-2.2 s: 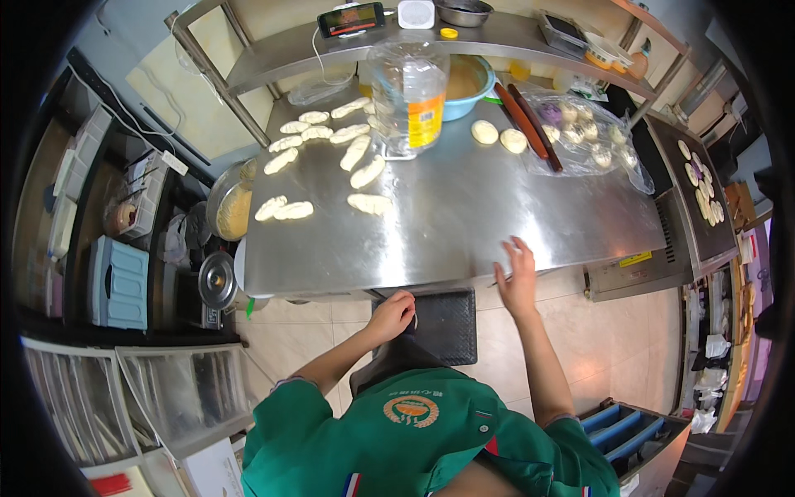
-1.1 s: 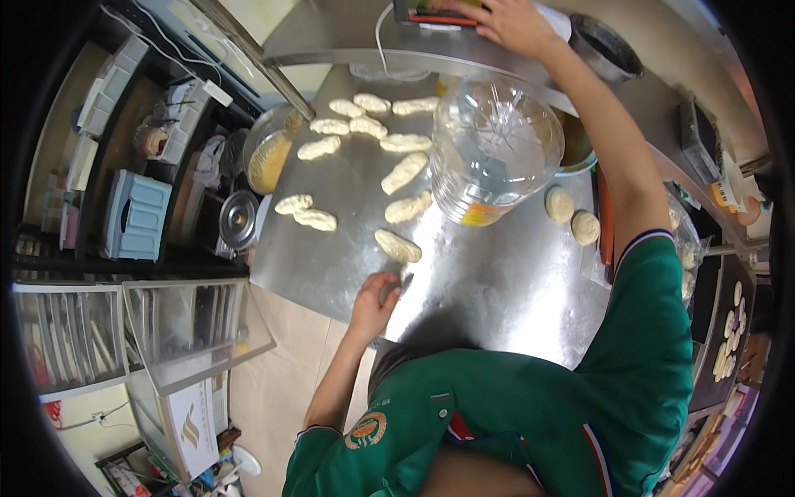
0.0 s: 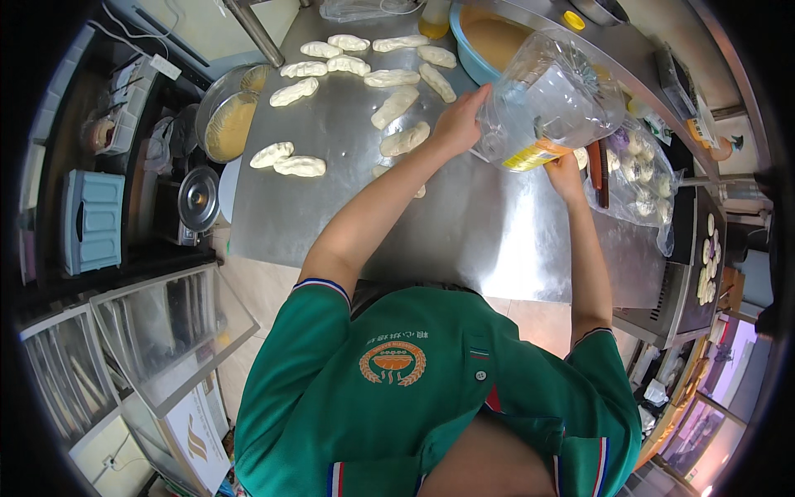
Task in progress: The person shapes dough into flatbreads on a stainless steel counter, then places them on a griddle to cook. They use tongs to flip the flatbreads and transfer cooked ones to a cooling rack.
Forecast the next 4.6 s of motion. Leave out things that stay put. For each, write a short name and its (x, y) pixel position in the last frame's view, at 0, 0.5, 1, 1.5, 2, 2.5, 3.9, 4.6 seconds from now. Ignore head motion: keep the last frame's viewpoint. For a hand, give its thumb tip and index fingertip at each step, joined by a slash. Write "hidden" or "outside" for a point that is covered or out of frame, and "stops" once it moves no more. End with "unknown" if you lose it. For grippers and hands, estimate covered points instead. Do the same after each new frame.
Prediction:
long piece of white dough: (400, 181) (400, 181) (400, 181) (400, 181) (449, 207) (442, 233) (444, 235) (452, 219)
left hand: (474, 119)/(488, 86) (478, 121)/(491, 87) (476, 123)/(486, 89) (440, 118)/(447, 90) (445, 222)/(443, 202) (419, 242)/(430, 220) (427, 265)/(437, 232) (402, 216)/(403, 206)
right hand: (540, 154)/(541, 143) (548, 162)/(545, 154) (547, 164)/(543, 163) (553, 187)/(558, 169) (490, 234)/(498, 217) (457, 253)/(461, 226) (440, 260)/(453, 225) (484, 236)/(494, 226)

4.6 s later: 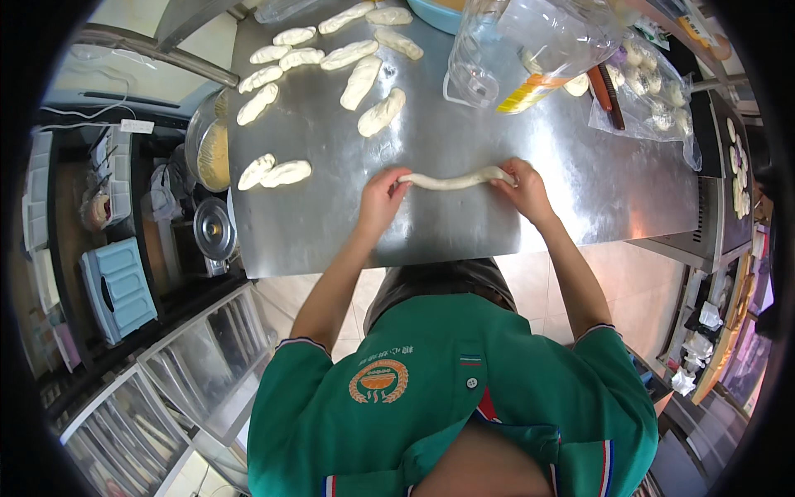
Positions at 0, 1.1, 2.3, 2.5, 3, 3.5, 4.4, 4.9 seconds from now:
long piece of white dough: (456, 181) (456, 188) (468, 185) (455, 185) (466, 184) (463, 183) (519, 189) (519, 189)
left hand: (403, 192)/(401, 181) (466, 228)/(461, 175) (433, 222)/(437, 176) (410, 224)/(411, 180) (399, 228)/(401, 188) (399, 225)/(406, 182) (680, 301)/(666, 303) (702, 304)/(696, 313)
right hand: (497, 190)/(505, 176) (532, 189)/(529, 182) (545, 160)/(522, 156) (503, 166)/(505, 153) (427, 206)/(439, 172) (513, 186)/(537, 165) (644, 298)/(648, 285) (699, 325)/(711, 316)

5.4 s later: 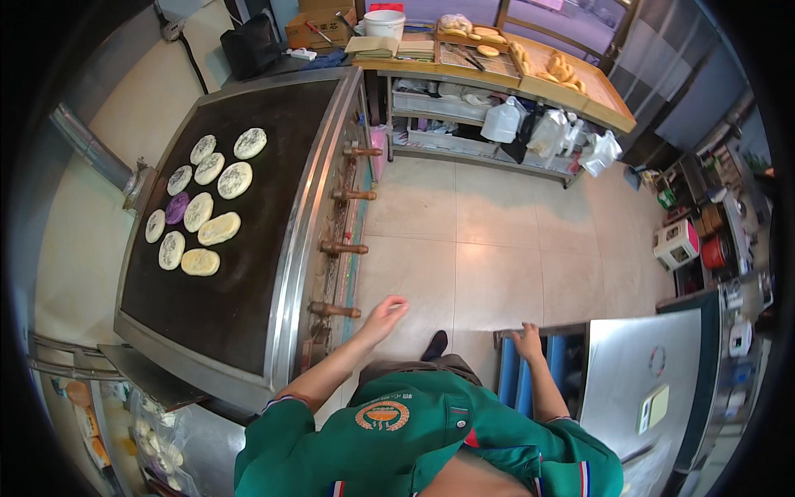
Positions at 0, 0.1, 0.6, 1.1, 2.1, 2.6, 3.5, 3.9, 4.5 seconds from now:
metal tongs: (466, 56) (466, 56) (466, 56) (470, 65) (264, 121) (258, 160) (215, 126) (255, 130) (226, 145)
round seeded flatbread: (250, 143) (250, 143) (250, 143) (250, 143) (247, 126) (259, 142) stops
round seeded flatbread: (202, 149) (202, 149) (202, 149) (202, 149) (202, 149) (202, 149) (197, 130) (209, 140) (209, 140)
left hand: (407, 307)/(409, 307) (392, 294)/(390, 292) (377, 332)/(373, 340) (414, 262)/(412, 270) (420, 343)/(426, 345) (406, 314)/(412, 315) (432, 298)/(438, 299) (418, 299)/(425, 300) (424, 310)/(430, 310)
right hand: (512, 331)/(522, 320) (511, 288)/(518, 276) (463, 119)/(464, 109) (470, 69)/(484, 69) (291, 124)/(282, 116) (274, 157)/(272, 162) (231, 125)/(228, 123) (260, 124)/(266, 130) (235, 139)/(233, 140)

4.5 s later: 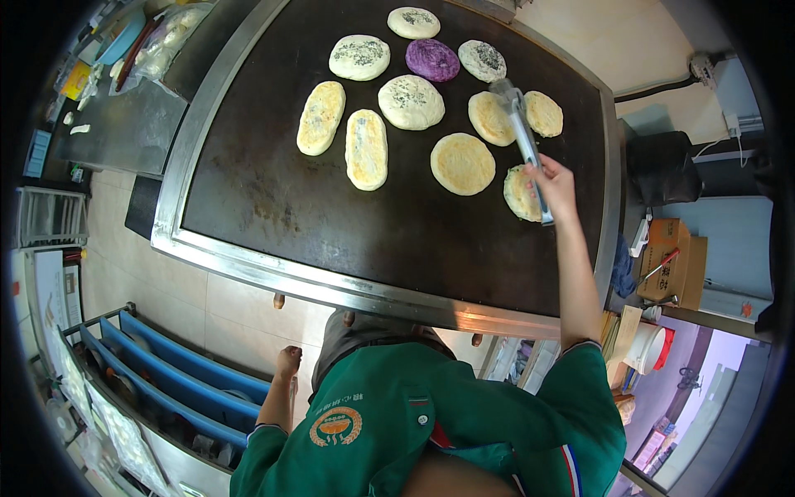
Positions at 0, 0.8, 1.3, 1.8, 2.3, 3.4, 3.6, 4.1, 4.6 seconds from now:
metal tongs: (524, 147) (501, 126) (484, 111) (469, 59) (422, 50) (409, 62) (394, 80) (433, 148) (412, 202)
round purple flatbread: (432, 60) (432, 60) (432, 60) (456, 32) hidden (449, 62) stops
round seeded flatbread: (414, 22) (414, 22) (414, 22) (414, 22) (404, 9) (414, 21) stops
round seeded flatbread: (359, 57) (359, 57) (359, 57) (359, 57) (359, 57) (356, 37) (348, 53) stops
left hand: (299, 347)/(300, 350) (303, 346)/(305, 348) (302, 355)/(304, 357) (303, 364)/(305, 366) (297, 365)/(300, 367) (299, 365)/(302, 367) (301, 368)/(304, 371) (289, 345)/(291, 348) (304, 230)/(301, 213)
right hand: (530, 165)/(531, 157) (512, 139)/(509, 141) (491, 110)/(480, 119) (474, 88)/(480, 82) (427, 46)/(421, 55) (420, 70)/(418, 69) (433, 115)/(437, 94) (445, 155)/(438, 159) (436, 254)/(452, 224)

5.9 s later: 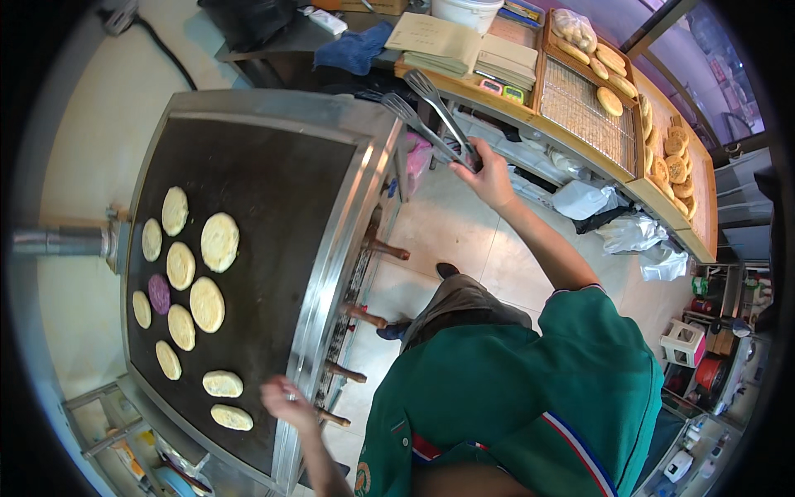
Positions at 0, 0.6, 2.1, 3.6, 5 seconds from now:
metal tongs: (435, 122) (463, 115) (487, 197) (506, 219) (476, 266)
oven rack drawer with wooden handle: (378, 245) (378, 245) (408, 256) (487, 291) (486, 285)
golden baked flatbread: hidden hidden hidden (459, 199) (609, 101)
left hand: (289, 381)/(285, 377) (417, 393)/(414, 393) (441, 259)/(449, 267) (532, 298)/(538, 304) (534, 291)/(534, 299)
right hand: (452, 168)/(464, 143) (485, 126)/(488, 109) (510, 206)/(502, 202) (530, 227)/(522, 229) (486, 262)/(485, 265)

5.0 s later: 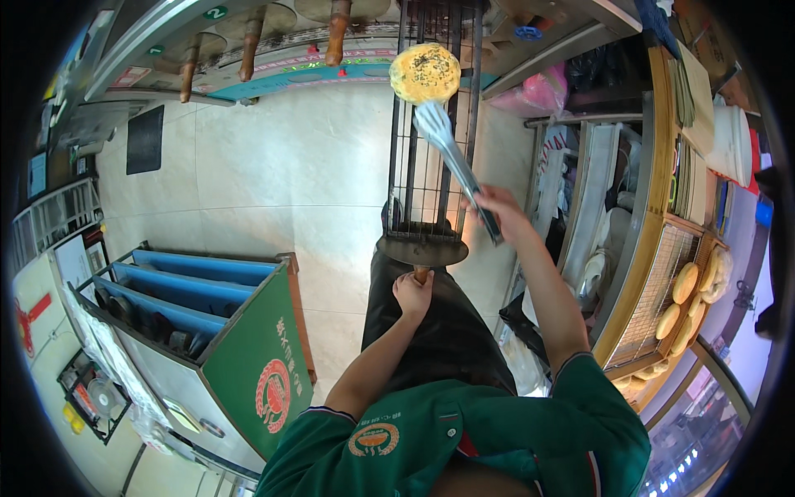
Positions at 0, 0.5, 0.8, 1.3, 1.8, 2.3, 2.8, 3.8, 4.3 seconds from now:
metal tongs: (457, 169) (459, 105) (517, 143) (615, 344) (607, 376) (637, 396) (548, 453) (659, 296) (654, 321)
oven rack drawer with wooden handle: (427, 199) (427, 194) (436, 148) (457, 11) stops
baked seeded flatbread: (425, 72) (441, 47) (528, 76) (668, 331) (663, 363) (669, 397) (577, 461) hidden hidden
baked seeded flatbread: (422, 87) (437, 62) (505, 77) (649, 322) (650, 345) stops
golden baked flatbread: (684, 282) (684, 282) (684, 282) (684, 282) (684, 282) (684, 282) (684, 282) (702, 316) (715, 331)
left hand: (431, 273)/(420, 277) (432, 274)/(423, 281) (426, 226)/(417, 240) (419, 27)/(411, 47) (382, 115)/(376, 119) (419, 206)/(406, 199) (485, 209)/(473, 195) (434, 188)/(417, 178) (436, 161)/(422, 155)
right hand: (468, 180)/(461, 183) (469, 129)/(460, 128) (522, 192)/(508, 172) (603, 357)/(597, 344) (598, 386)/(593, 374) (625, 406)/(627, 396) (549, 457)/(554, 447) (652, 301)/(646, 295) (627, 345)/(647, 346)

